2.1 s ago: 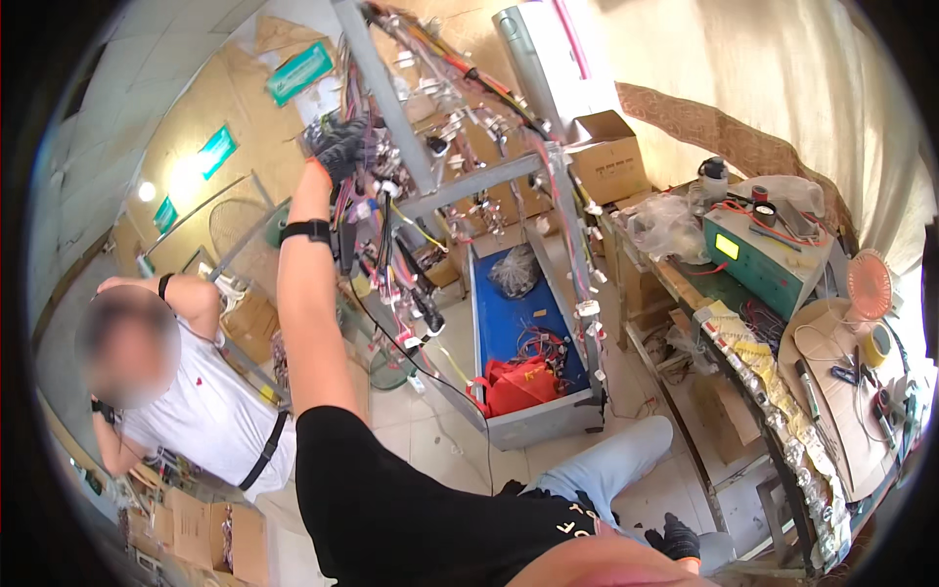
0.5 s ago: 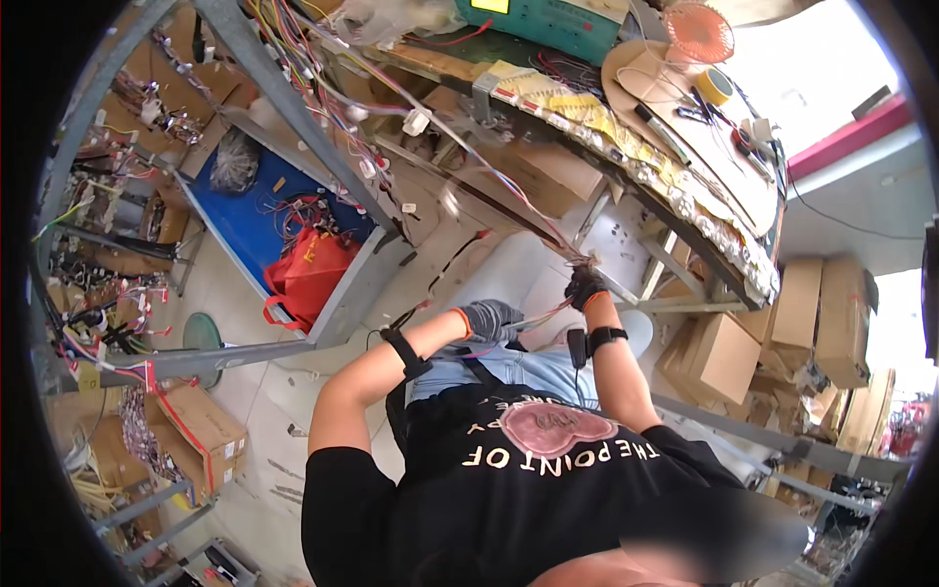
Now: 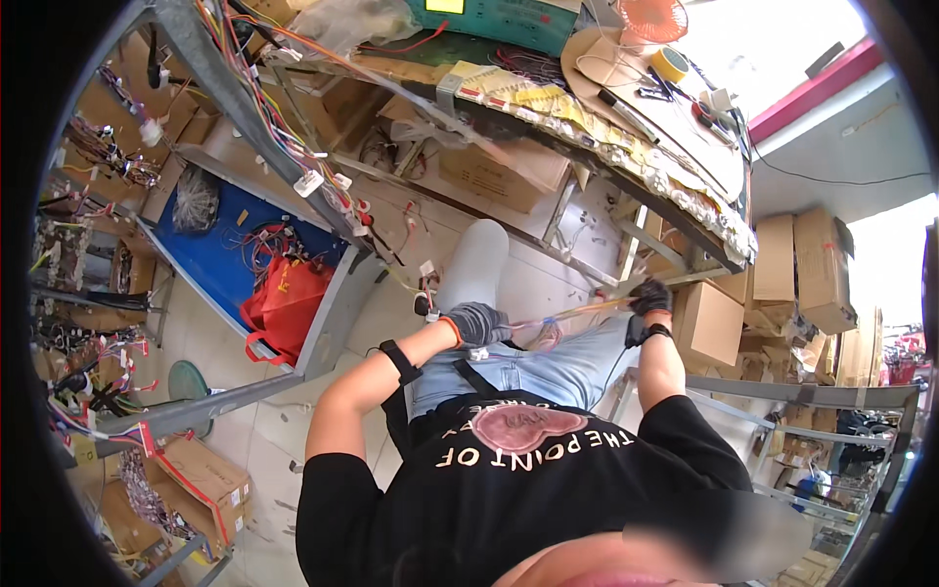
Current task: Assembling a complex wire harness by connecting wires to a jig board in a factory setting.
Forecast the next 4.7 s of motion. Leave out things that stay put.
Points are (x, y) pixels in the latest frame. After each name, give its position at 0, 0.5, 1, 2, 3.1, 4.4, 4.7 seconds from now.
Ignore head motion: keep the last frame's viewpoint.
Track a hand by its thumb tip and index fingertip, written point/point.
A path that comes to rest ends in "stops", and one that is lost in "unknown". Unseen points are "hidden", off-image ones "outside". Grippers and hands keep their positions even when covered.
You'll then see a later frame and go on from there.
multicolored wire harness with connectors: (558, 316) (556, 345) (557, 354) (505, 353) (484, 322) (493, 301) (429, 319)
left hand: (514, 334)/(503, 325) (528, 333)/(523, 329) (520, 337)/(514, 328) (466, 338)/(462, 321) (448, 198)/(448, 180) (464, 258)/(457, 231) (381, 236)/(407, 215)
right hand: (638, 303)/(639, 299) (634, 395)/(641, 385) (726, 438)/(725, 434) (603, 234)/(599, 232) (520, 277)/(520, 243) (514, 345)/(521, 301) (487, 337)/(472, 314)

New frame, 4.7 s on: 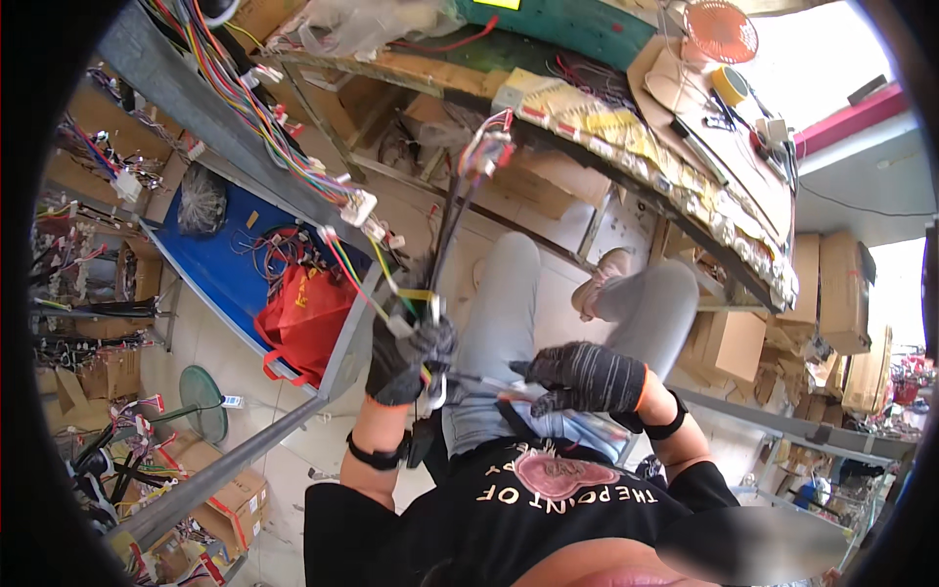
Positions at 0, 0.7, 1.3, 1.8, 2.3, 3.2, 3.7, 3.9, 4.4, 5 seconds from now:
multicolored wire harness with connectors: (484, 386) (461, 331) (453, 304) (498, 321) (507, 310) (513, 289) (512, 287) (514, 288) (522, 292) (528, 291)
left hand: (424, 298)/(449, 264) (450, 316)/(449, 292) (452, 303)/(453, 286) (487, 304)/(492, 286) (494, 295)/(495, 280) (495, 276)/(492, 260) (503, 273)/(499, 259) (506, 269)/(500, 255) (507, 269)/(504, 259) (515, 262)/(511, 251)
right hand: (544, 397)/(526, 371) (530, 153)/(521, 154) (528, 134)/(519, 139) (554, 213)/(562, 198) (582, 200)/(573, 188) (558, 164)/(549, 155) (560, 152)/(549, 145) (557, 147)/(549, 140) (598, 171)/(572, 164) (594, 173)/(578, 165)

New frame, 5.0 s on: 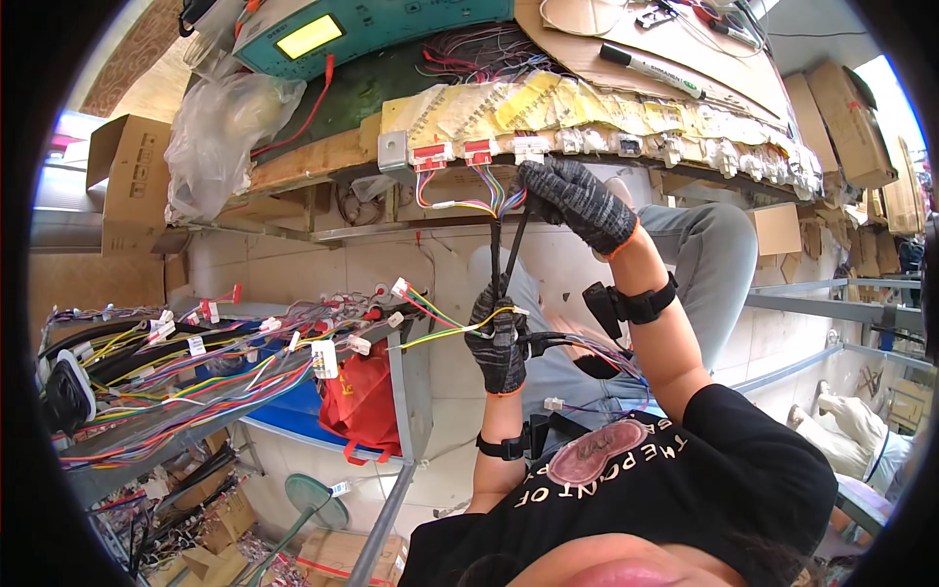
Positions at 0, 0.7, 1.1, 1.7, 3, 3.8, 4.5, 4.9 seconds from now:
multicolored wire harness with connectors: (531, 339) (548, 339) (561, 318) (584, 297) (585, 296) (601, 295) (626, 274) (626, 261)
left hand: (506, 307)/(499, 289) (519, 311)/(512, 278) (542, 290)/(537, 265) (522, 326)/(537, 320) (575, 383)/(582, 368) (557, 330)/(551, 310) (603, 249)/(602, 233) (588, 276)/(592, 257)
right hand: (538, 179)/(517, 176) (568, 188)/(544, 194) (568, 173)/(557, 188) (599, 189)/(592, 185) (621, 168)/(609, 168) (612, 165)/(603, 166) (632, 261)/(624, 238) (654, 185)/(644, 184)

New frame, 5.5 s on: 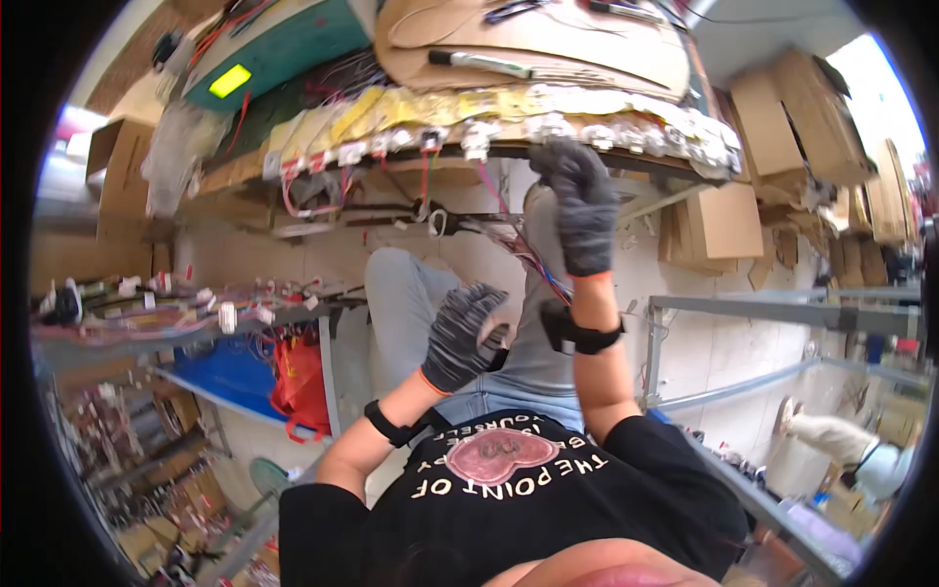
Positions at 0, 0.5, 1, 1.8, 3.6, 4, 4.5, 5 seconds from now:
multicolored wire harness with connectors: (516, 247) (526, 278) (537, 310) (558, 293) (566, 217) (476, 273) (486, 261) (498, 236)
left hand: (499, 327)/(500, 303) (592, 324)/(592, 315) (562, 338)/(563, 342) (550, 279)/(549, 274) (548, 183)/(538, 168) (590, 302)/(583, 283) (578, 301)/(578, 297) (608, 236)/(609, 200)
right hand: (558, 171)/(547, 164) (620, 363)/(589, 359) (467, 366)/(460, 354) (632, 294)/(641, 285) (677, 261)/(665, 244) (552, 330)/(548, 310) (605, 264)/(615, 251) (629, 174)/(637, 169)

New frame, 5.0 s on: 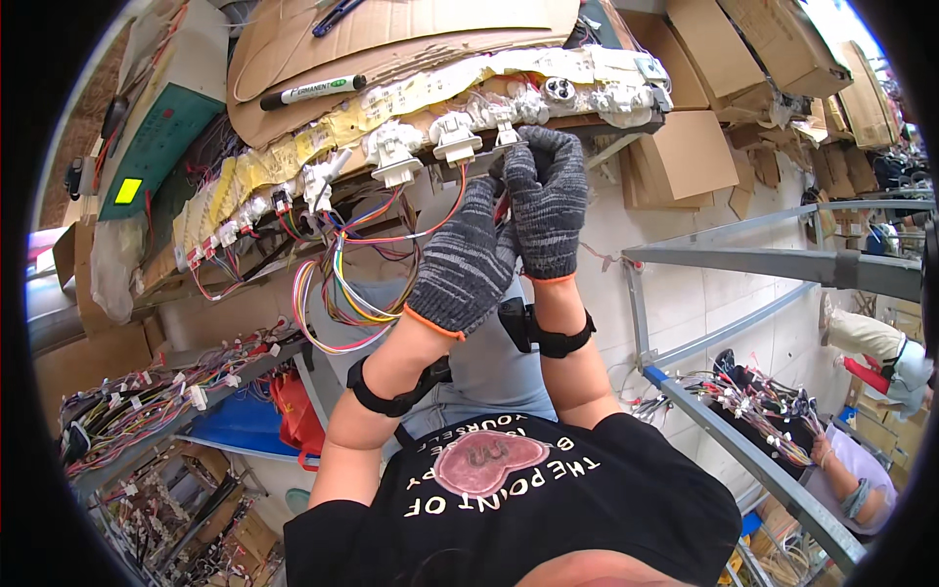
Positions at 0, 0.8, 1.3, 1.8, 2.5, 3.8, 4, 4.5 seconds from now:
multicolored wire harness with connectors: (374, 271) (388, 244) (422, 266) (397, 286) (431, 268) (456, 239) (456, 240) (454, 233)
left hand: (507, 233)/(501, 188) (522, 251)/(513, 220) (578, 301)/(583, 313) (582, 266)/(580, 259) (573, 318)/(588, 298) (568, 282)/(594, 254) (581, 295)/(606, 273) (583, 302)/(609, 286)
right hand: (515, 152)/(527, 141) (615, 192)/(592, 182) (528, 344)/(506, 312) (473, 418)/(461, 397) (627, 214)/(612, 198) (633, 187)/(632, 172) (631, 175)/(627, 155) (629, 154)/(608, 152)

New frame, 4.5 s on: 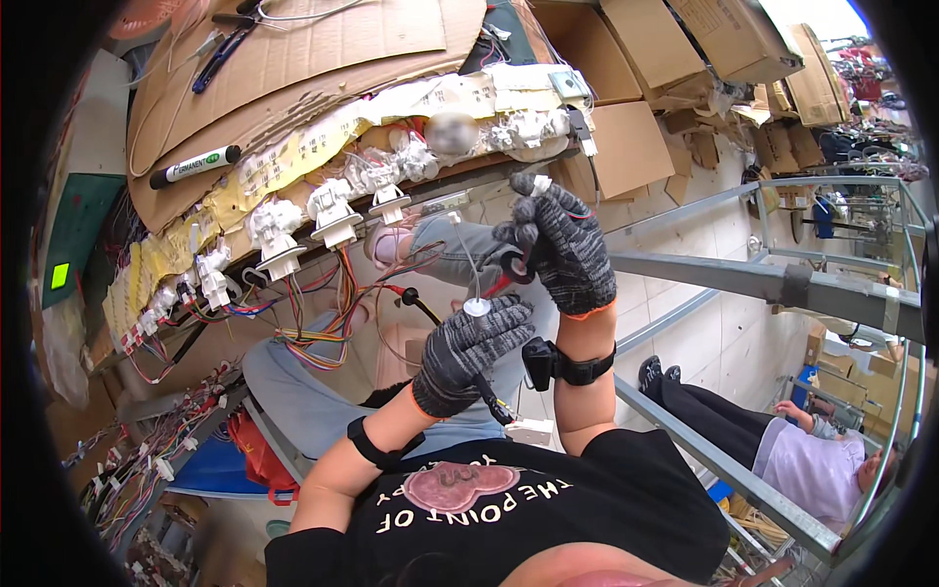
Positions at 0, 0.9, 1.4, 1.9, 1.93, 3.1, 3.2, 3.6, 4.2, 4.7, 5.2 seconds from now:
multicolored wire harness with connectors: (357, 301) (351, 303) (351, 310) (352, 306) (352, 306) (352, 301) (352, 301) (345, 317) (331, 328) stops
left hand: (503, 349)/(527, 334) (521, 337)/(539, 319) (503, 326)/(532, 313) (477, 292)/(485, 275) (478, 297)/(486, 279) (472, 275)/(484, 260) (480, 287)/(494, 267) (479, 295)/(477, 261) (459, 291)/(454, 250) (464, 289)/(462, 250) (471, 289)/(475, 256)
right hand: (542, 189)/(519, 186) (543, 165)/(529, 169) (503, 205)/(495, 186) (521, 165)/(515, 178) (521, 165)/(514, 178) (518, 167)/(517, 180) (521, 167)/(518, 178) (521, 169)/(518, 168) (463, 193)/(456, 197) (479, 203)/(476, 193) (476, 196)/(467, 195)

